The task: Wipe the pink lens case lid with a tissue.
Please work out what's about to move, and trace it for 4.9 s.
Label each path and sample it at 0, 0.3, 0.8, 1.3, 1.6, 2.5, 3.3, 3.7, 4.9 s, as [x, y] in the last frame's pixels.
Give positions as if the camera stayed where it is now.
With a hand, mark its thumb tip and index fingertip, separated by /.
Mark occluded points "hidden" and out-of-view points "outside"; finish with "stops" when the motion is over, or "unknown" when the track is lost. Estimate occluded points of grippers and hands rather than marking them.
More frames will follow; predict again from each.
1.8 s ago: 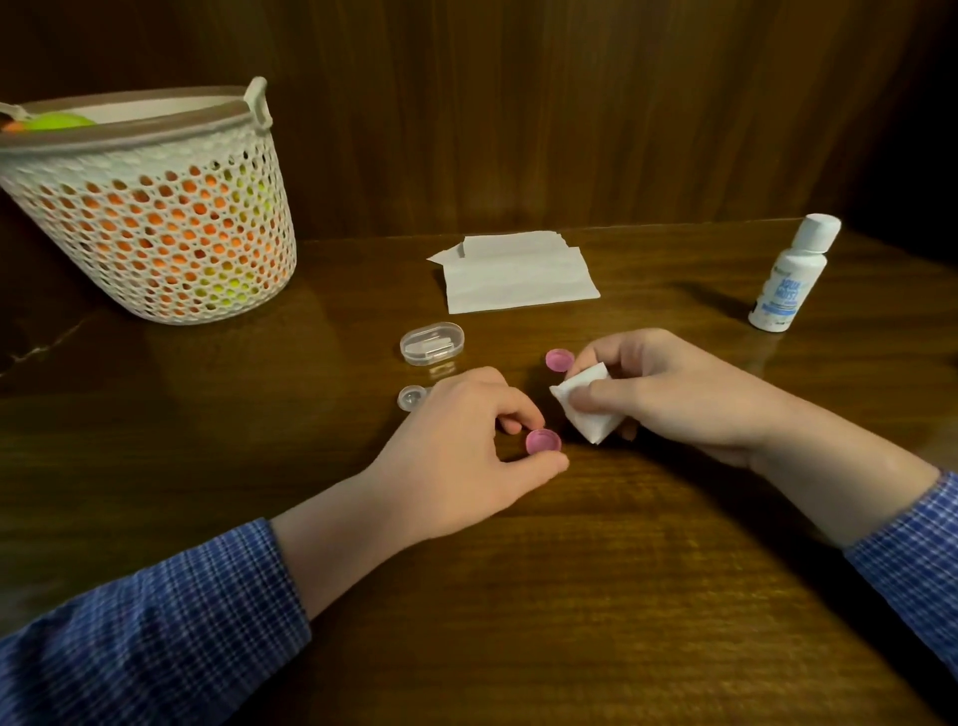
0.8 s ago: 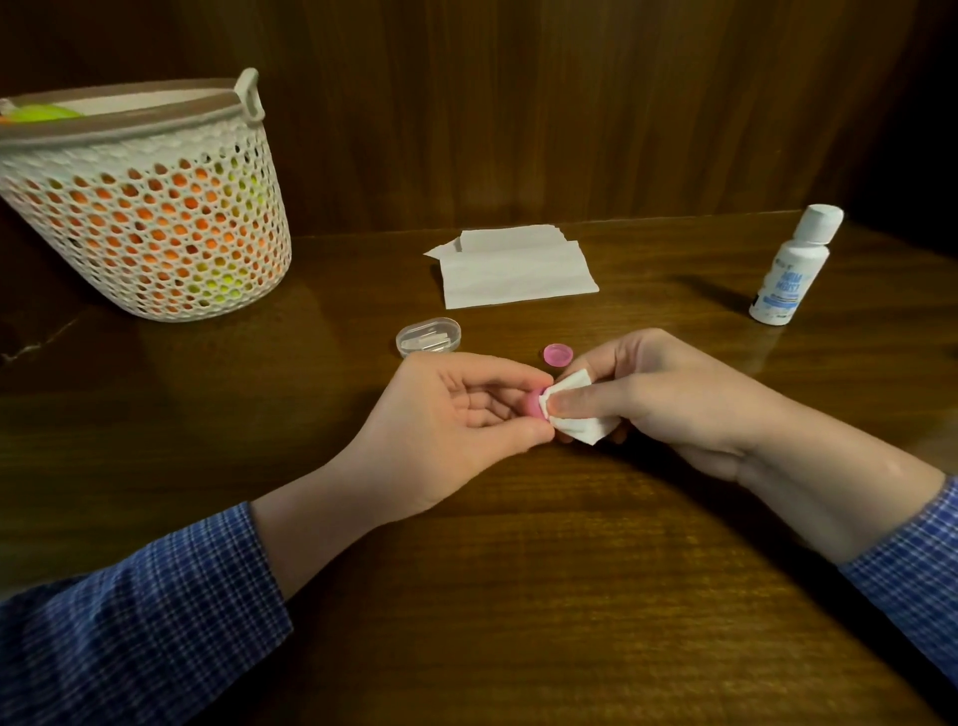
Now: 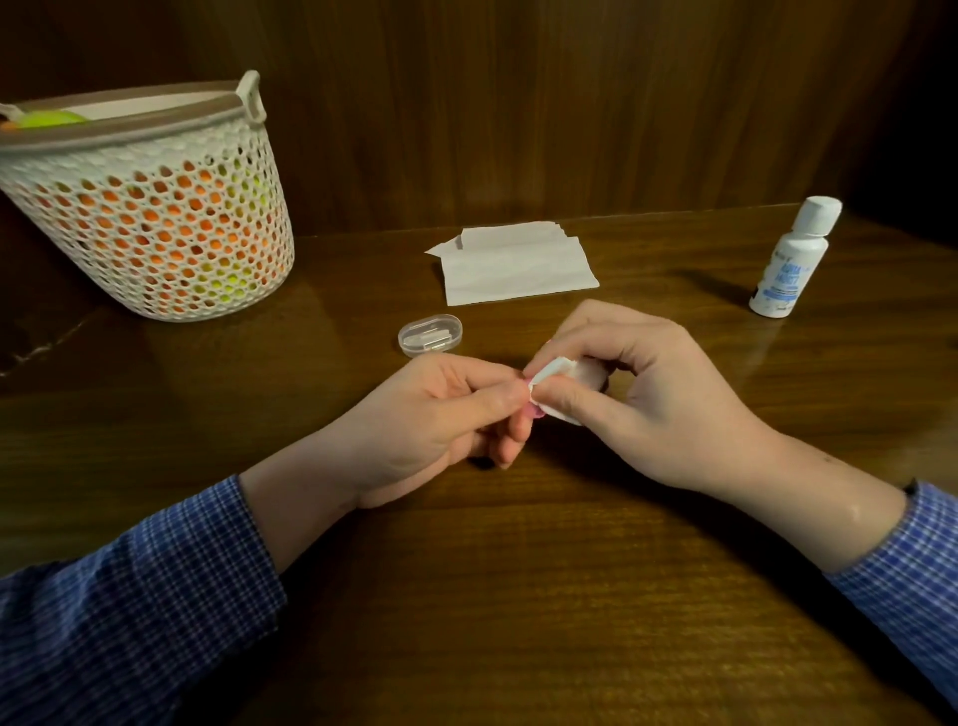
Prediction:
small folded white tissue: [563, 386] [574, 362] [568, 362] [567, 369] [569, 365] [570, 360] [568, 363] [574, 372] [573, 360]
pink lens case lid: [533, 404] [543, 364] [532, 363] [527, 382] [535, 356] [536, 391] [529, 367] [532, 398] [537, 391]
left hand: [519, 391]/[538, 431] [528, 391]/[540, 335] [528, 378]/[548, 351] [518, 358]/[553, 402] [532, 385]/[540, 338] [531, 374]/[565, 398] [544, 396]/[537, 322] [531, 380]/[563, 407] [537, 376]/[568, 401]
right hand: [533, 387]/[521, 379] [541, 353]/[535, 362] [536, 350]/[548, 359] [539, 362]/[527, 364] [529, 350]/[521, 373] [531, 368]/[537, 363] [532, 351]/[526, 379] [532, 370]/[529, 378] [537, 361]/[540, 380]

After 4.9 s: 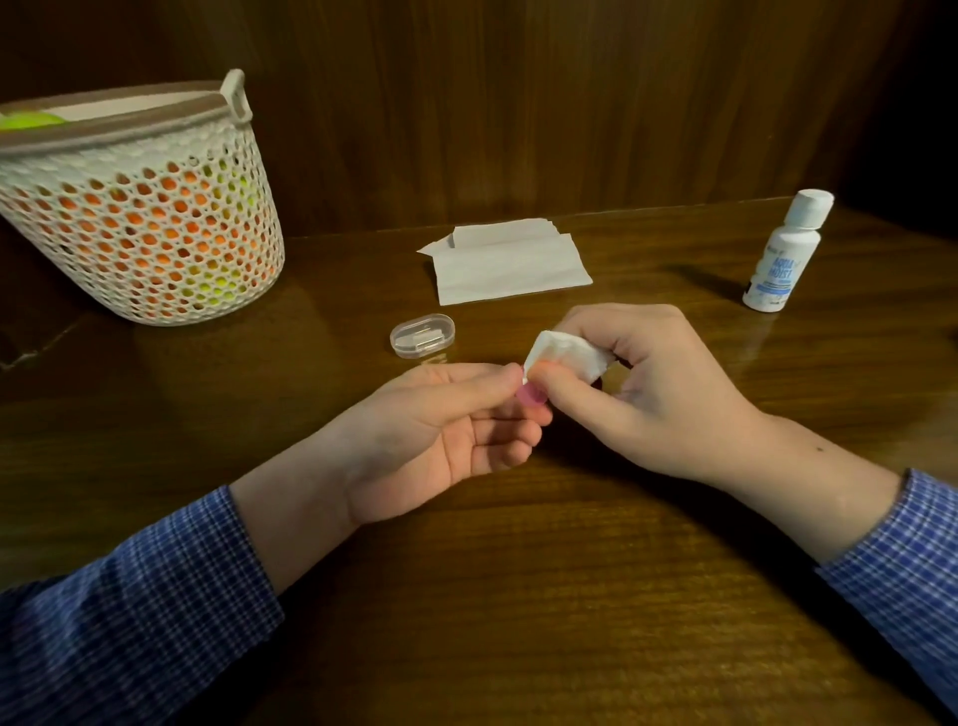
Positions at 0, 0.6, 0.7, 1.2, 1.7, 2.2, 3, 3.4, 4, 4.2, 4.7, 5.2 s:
small folded white tissue: [566, 359] [564, 340] [565, 335] [559, 357] [559, 344] [583, 344] [580, 362] [598, 347] [580, 369] [584, 355] [577, 364] [557, 380]
pink lens case lid: [530, 391] [525, 360] [525, 358] [534, 398] [517, 367] [450, 336] [351, 385] stops
pink lens case lid: hidden hidden hidden hidden hidden [546, 349] [546, 349] [546, 349] [546, 349] [546, 349] [537, 412] [519, 390]
left hand: [529, 376]/[561, 401] [531, 394]/[531, 342] [536, 398]/[529, 340] [525, 382]/[564, 382] [528, 402]/[521, 356] [461, 357]/[461, 312] [367, 386]/[350, 322] [370, 366]/[356, 307] [520, 425]/[504, 368] [530, 432]/[511, 375] [552, 417]/[549, 397] [529, 411]/[539, 373]
right hand: [529, 360]/[533, 380] [517, 345]/[527, 362] [521, 341]/[525, 354] [526, 362]/[521, 366] [512, 352]/[533, 363] [545, 339]/[546, 346] [549, 354]/[544, 354] [566, 333]/[565, 334] [549, 361]/[550, 368] [553, 346]/[548, 345] [553, 366]/[543, 359] [528, 387]/[525, 382]

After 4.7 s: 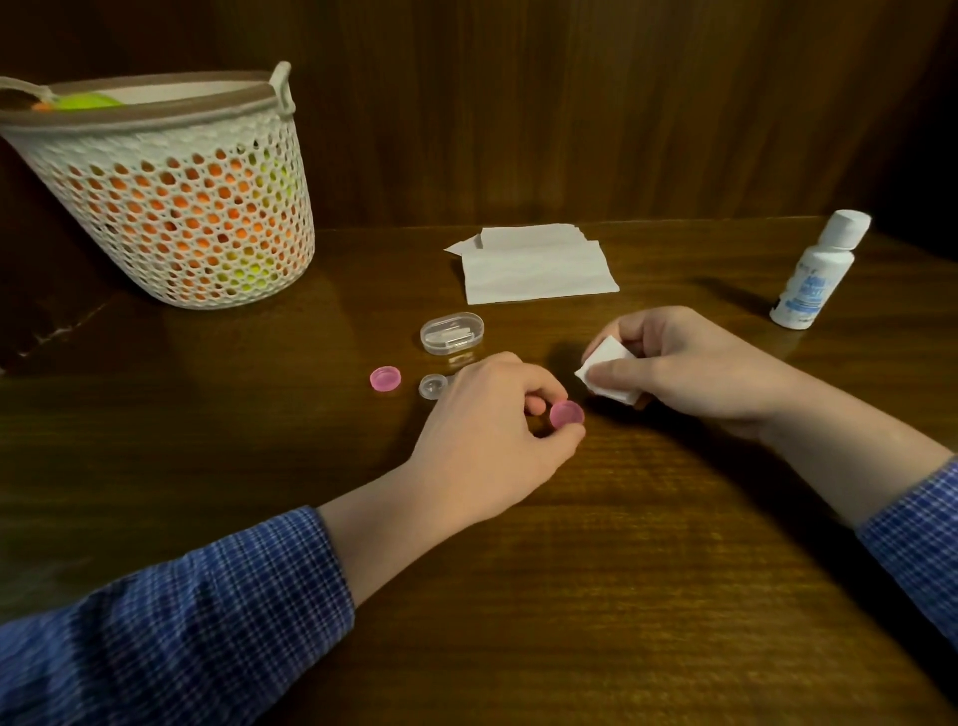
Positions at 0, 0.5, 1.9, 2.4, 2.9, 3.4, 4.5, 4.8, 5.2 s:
small folded white tissue: [608, 370] [590, 384] [601, 371] [603, 370] [604, 356] stops
pink lens case lid: [566, 415] [550, 391] [559, 372] [569, 398] [566, 370] [560, 363] [565, 376] stops
left hand: [582, 421]/[579, 400] [561, 413]/[573, 376] [554, 398]/[584, 396] [562, 390]/[587, 409] [552, 383]/[567, 353] [551, 385]/[566, 356] [554, 400]/[568, 357] [555, 386]/[567, 372] [550, 360]/[580, 395]
right hand: [584, 371]/[573, 362] [561, 389]/[557, 384] [563, 371]/[557, 361] [566, 375]/[553, 375] [556, 359]/[568, 388] [558, 354]/[565, 366] [548, 365]/[550, 389] [553, 364]/[555, 371] [564, 355]/[554, 354]

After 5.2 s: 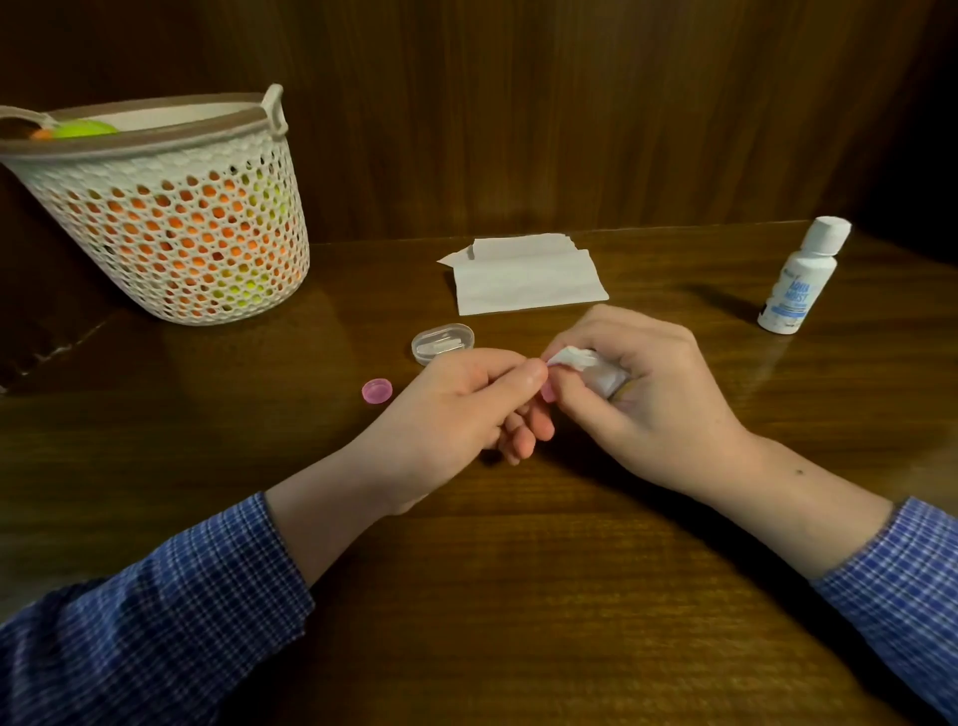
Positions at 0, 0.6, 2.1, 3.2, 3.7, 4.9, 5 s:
small folded white tissue: [587, 370] [585, 367] [578, 386] [577, 395] [587, 367] [525, 308] [521, 307]
pink lens case lid: [546, 386] [543, 381] [539, 377] [545, 379] [538, 375] [498, 440] [501, 442]
left hand: [534, 370]/[563, 404] [527, 385]/[550, 371] [530, 385]/[552, 370] [535, 400]/[556, 374] [532, 396]/[559, 379] [499, 452]/[509, 430] [501, 450]/[512, 428]
right hand: [548, 366]/[538, 364] [535, 365]/[542, 377] [541, 380]/[556, 332] [535, 372]/[540, 387] [542, 360]/[541, 360] [545, 288]/[543, 277] [512, 341]/[507, 331]

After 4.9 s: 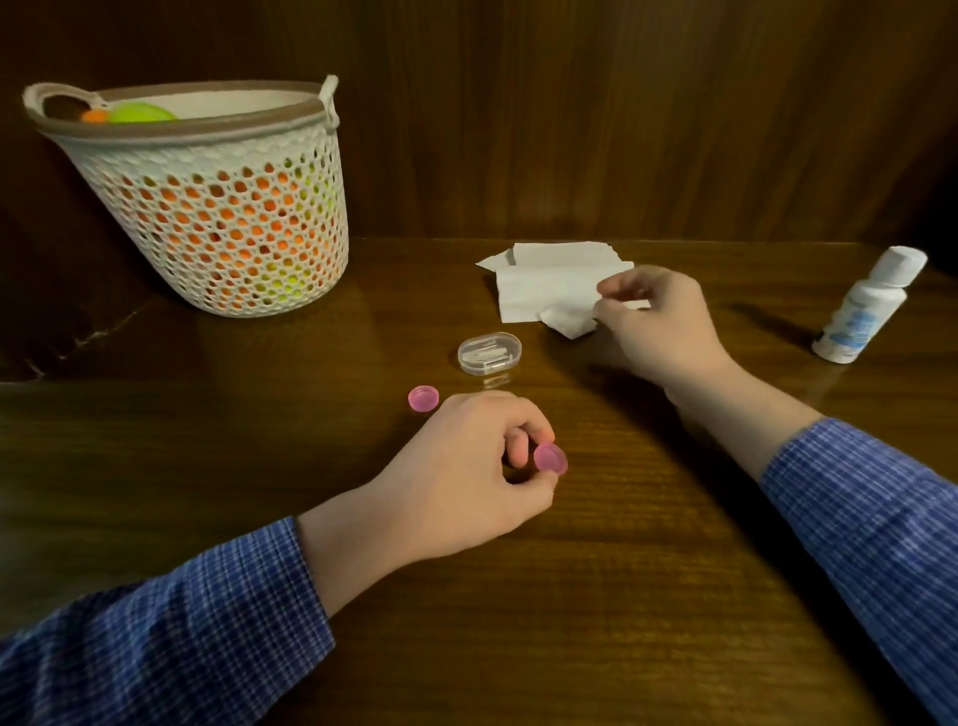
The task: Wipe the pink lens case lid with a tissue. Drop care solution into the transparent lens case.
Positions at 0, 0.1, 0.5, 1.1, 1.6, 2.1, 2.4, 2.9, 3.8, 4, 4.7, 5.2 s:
pink lens case lid: [424, 398] [424, 398] [424, 398] [429, 394] [484, 403] [539, 408] stops
pink lens case lid: [549, 458] [552, 460] [557, 459] [549, 376] stops
transparent two-well lens case: hidden hidden hidden [487, 406] [523, 435] [572, 476] stops
white care solution bottle: [867, 307] [867, 307] [867, 307] [867, 307] [867, 307] [867, 307] [867, 307] [801, 294] [647, 452] [653, 463] [624, 357] [670, 369]
left hand: [554, 472]/[565, 450] [557, 470]/[567, 448] [542, 466]/[563, 430] [438, 398]/[448, 348] [496, 406]/[494, 359] [551, 410]/[539, 375] [553, 366]/[547, 358] [570, 366]/[582, 357] [593, 346]/[632, 322] [614, 359]/[648, 319] [536, 306]/[580, 322] [566, 458]/[576, 408]
right hand: [595, 301]/[595, 290] [567, 356]/[564, 346] [548, 480]/[540, 413] [536, 373]/[552, 332] [511, 445]/[509, 393] [673, 423]/[668, 386] [883, 302]/[951, 289] [775, 285]/[794, 272] [615, 360]/[582, 418] [621, 354]/[566, 421] [664, 373]/[600, 341] [672, 328]/[639, 361]

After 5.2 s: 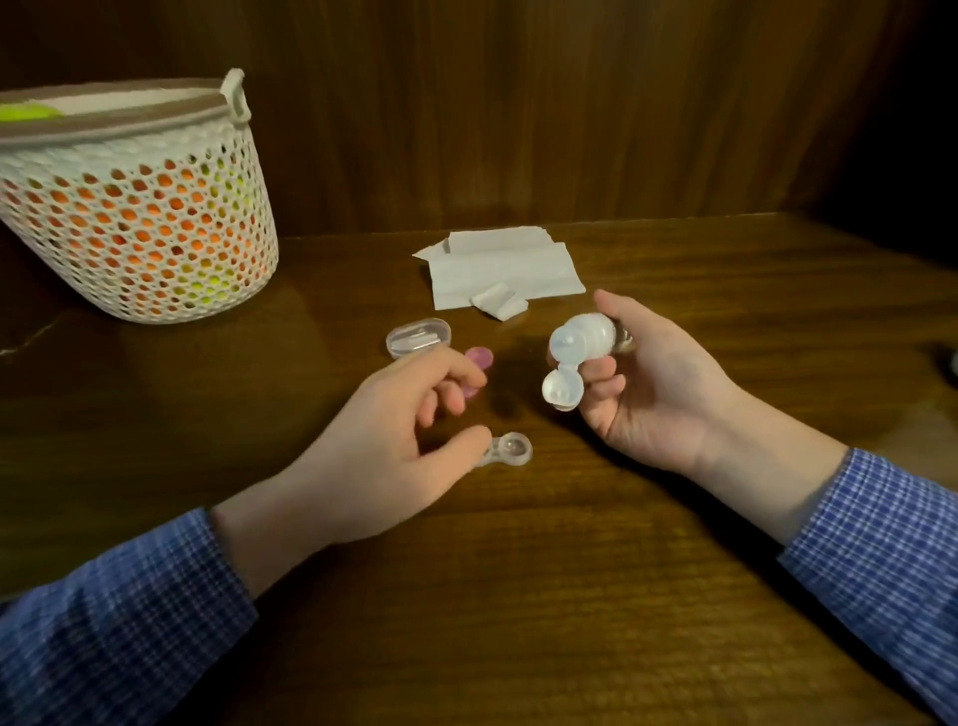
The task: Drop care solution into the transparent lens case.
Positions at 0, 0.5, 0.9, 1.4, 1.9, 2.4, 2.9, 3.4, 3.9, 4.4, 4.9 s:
white care solution bottle: [588, 338] [559, 359] [545, 356] stops
left hand: [484, 431]/[493, 382] [495, 461]/[503, 440] [497, 455]/[505, 437] stops
right hand: [584, 298]/[557, 333] [532, 312]/[539, 350] [511, 310]/[519, 354] [508, 310]/[512, 343] [510, 308]/[514, 339] [511, 308]/[513, 338] [507, 311]/[510, 335] [511, 309]/[510, 331] [516, 304]/[517, 336] stops

